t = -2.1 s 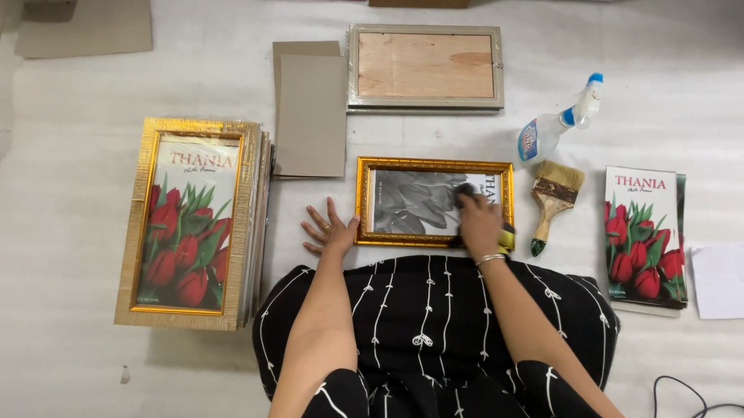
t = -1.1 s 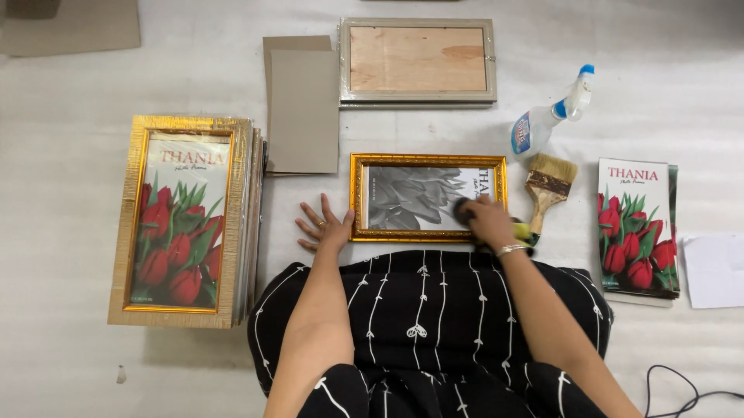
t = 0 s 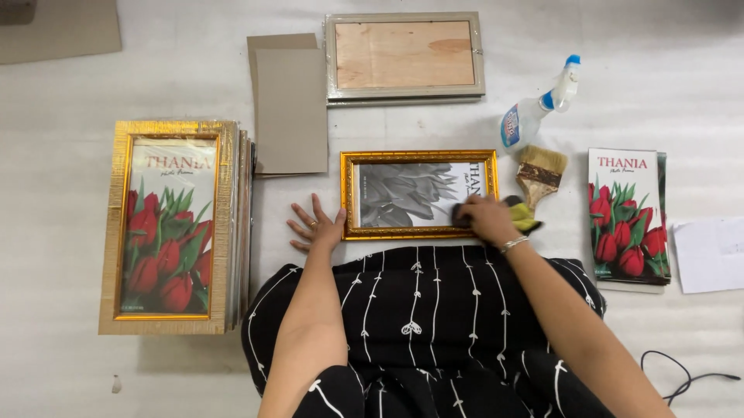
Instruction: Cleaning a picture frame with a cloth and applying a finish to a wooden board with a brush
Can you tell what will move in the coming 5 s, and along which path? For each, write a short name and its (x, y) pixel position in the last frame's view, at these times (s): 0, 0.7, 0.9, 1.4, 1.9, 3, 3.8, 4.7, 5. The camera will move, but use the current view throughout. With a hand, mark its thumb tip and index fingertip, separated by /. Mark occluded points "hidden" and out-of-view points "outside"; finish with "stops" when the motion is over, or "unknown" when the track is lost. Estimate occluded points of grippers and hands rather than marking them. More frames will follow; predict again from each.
black and yellow cloth: (511, 216) (406, 216) (450, 214) (453, 214) (402, 199) (408, 206) (491, 223) (513, 215) (488, 218)
right hand: (476, 216)/(463, 216) (366, 215)/(360, 208) (420, 201)/(413, 183) (423, 192)/(424, 172) (364, 185)/(357, 168) (374, 183)/(375, 166) (464, 201)/(475, 182) (469, 214)/(464, 214) (444, 217)/(441, 214)

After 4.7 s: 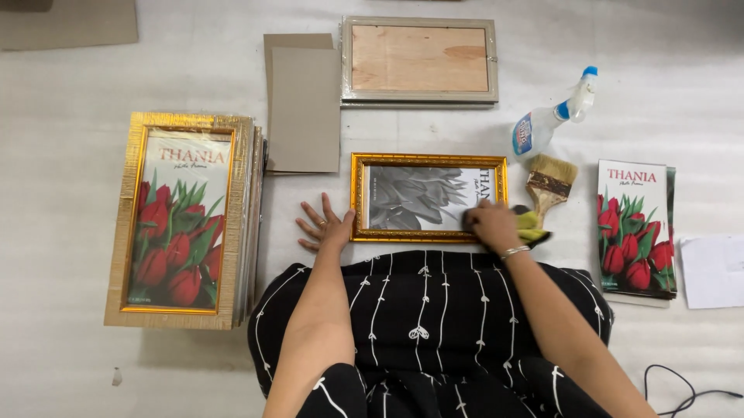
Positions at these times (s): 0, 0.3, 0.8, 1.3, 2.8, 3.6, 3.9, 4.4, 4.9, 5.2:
black and yellow cloth: (521, 225) (496, 227) (419, 217) (523, 213) (436, 214) (424, 198) (417, 202) (422, 201) (421, 214) (451, 201)
left hand: (351, 209)/(321, 195) (352, 210)/(322, 196) (358, 209)/(320, 195) (364, 218)/(320, 196) (357, 211)/(320, 196) (356, 210)/(322, 196) (348, 207)/(323, 197) stops
right hand: (476, 222)/(472, 222) (452, 224)/(449, 221) (381, 231)/(369, 222) (482, 211)/(474, 204) (393, 225)/(378, 220) (381, 202)/(368, 196) (372, 191)/(362, 177) (377, 207)/(367, 203) (377, 222)/(365, 214) (405, 197)/(391, 192)

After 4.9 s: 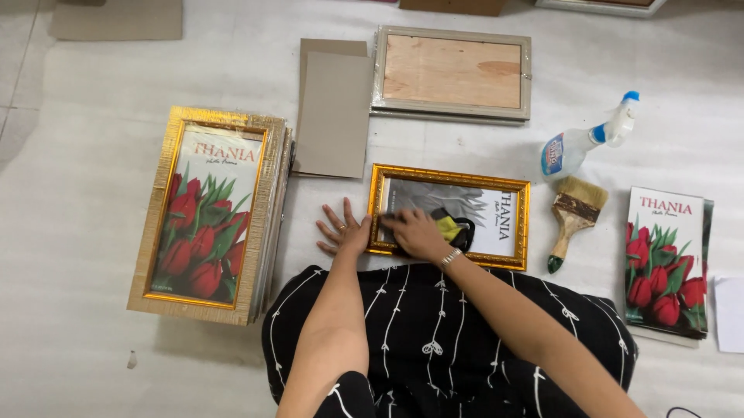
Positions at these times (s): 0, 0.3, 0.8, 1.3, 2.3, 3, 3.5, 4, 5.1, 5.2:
black and yellow cloth: (442, 228) (473, 216) (488, 234) (509, 206) (522, 239) (535, 228) (543, 225) (545, 255) (495, 241) (488, 240)
right hand: (396, 232)/(385, 223) (427, 209)/(413, 202) (442, 241)/(428, 237) (466, 190)/(453, 183) (480, 228)/(473, 219) (499, 209)/(494, 200) (510, 197)/(507, 195) (513, 246)/(507, 236) (504, 221)/(512, 211) (492, 219)/(499, 213)

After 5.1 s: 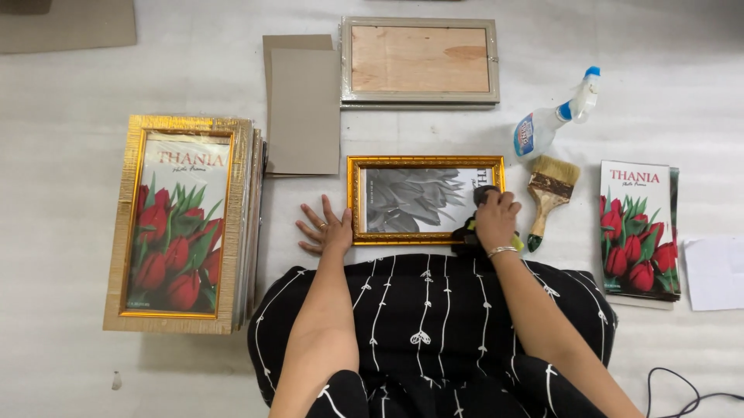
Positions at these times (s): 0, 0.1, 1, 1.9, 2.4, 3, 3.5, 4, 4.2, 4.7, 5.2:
black and yellow cloth: (477, 228) (470, 227) (470, 219) (409, 210) (469, 215) (389, 216) (411, 206) (423, 220) (434, 215) (486, 222) (426, 223)
right hand: (484, 207)/(490, 197) (472, 206)/(478, 200) (478, 197)/(487, 179) (381, 187)/(375, 172) (479, 189)/(488, 172) (362, 192)/(368, 170) (375, 193)/(363, 180) (382, 231)/(369, 229) (395, 213)/(380, 204) (480, 194)/(490, 177) (390, 205)/(394, 181)

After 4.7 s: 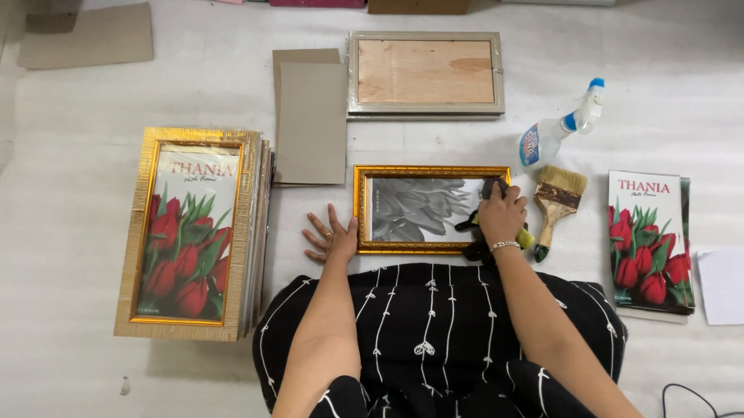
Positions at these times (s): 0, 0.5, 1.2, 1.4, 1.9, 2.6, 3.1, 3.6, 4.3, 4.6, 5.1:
black and yellow cloth: (493, 230) (433, 231) (504, 243) (463, 238) (466, 233) (450, 234) (479, 230) (465, 235) (478, 229) (500, 225) (425, 226)
right hand: (486, 201)/(496, 184) (396, 213)/(400, 189) (484, 216)/(485, 205) (430, 223)/(424, 211) (424, 236)/(415, 231) (406, 229)/(402, 228) (439, 226)/(428, 215) (429, 214)/(436, 197) (466, 200)/(469, 183) (478, 195)/(497, 179) (389, 200)/(403, 180)

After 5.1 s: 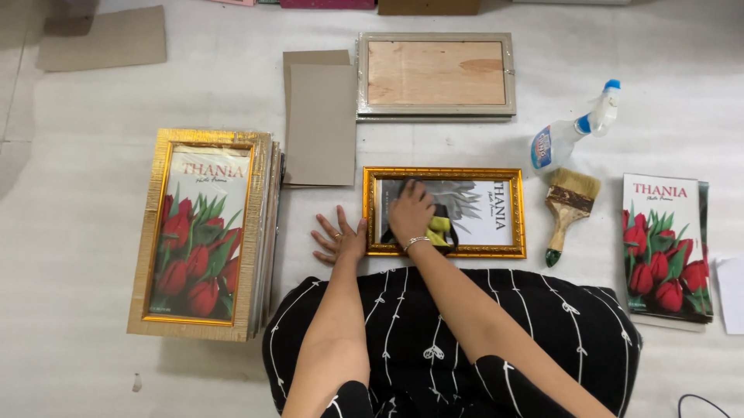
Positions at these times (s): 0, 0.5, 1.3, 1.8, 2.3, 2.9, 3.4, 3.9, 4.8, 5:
black and yellow cloth: (432, 229) (437, 224) (415, 198) (425, 244) (431, 197) (512, 209) (512, 216) (510, 244) (544, 248) (512, 241)
left hand: (362, 218)/(337, 209) (362, 218)/(337, 208) (356, 219)/(339, 210) (351, 216)/(338, 209) (367, 217)/(337, 207) (381, 227)/(338, 206) (374, 220)/(337, 208) (373, 221)/(338, 208) (369, 216)/(337, 209) (361, 215)/(338, 210)
right hand: (397, 202)/(411, 182) (396, 234)/(380, 221) (372, 187)/(365, 174) (379, 246)/(367, 236) (398, 180)/(389, 171) (511, 177)/(515, 169) (512, 181)/(518, 172) (509, 217)/(524, 214) (509, 250)/(501, 246) (470, 249)/(461, 245)

